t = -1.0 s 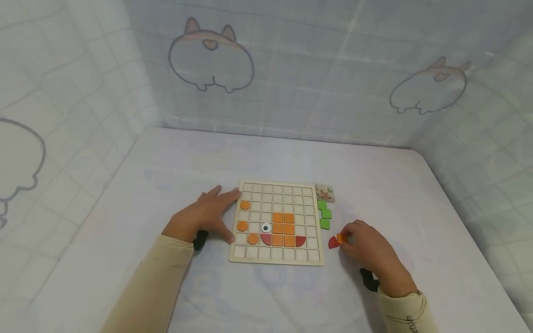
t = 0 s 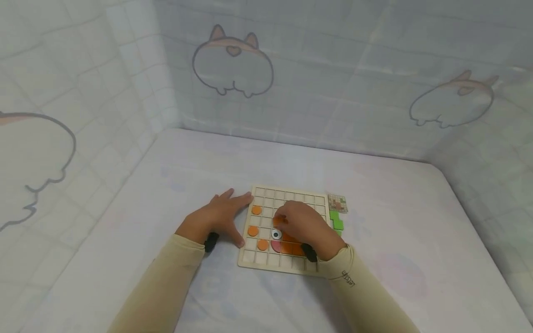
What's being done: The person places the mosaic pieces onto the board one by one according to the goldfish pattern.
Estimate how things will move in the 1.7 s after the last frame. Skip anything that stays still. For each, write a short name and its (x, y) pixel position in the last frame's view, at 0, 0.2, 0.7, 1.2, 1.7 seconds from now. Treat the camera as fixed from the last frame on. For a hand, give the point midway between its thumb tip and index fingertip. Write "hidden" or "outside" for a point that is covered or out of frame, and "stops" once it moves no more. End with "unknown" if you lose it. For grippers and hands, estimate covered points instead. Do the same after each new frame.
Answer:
right hand: (267, 225) (267, 225) (290, 225) (337, 249) (338, 255)

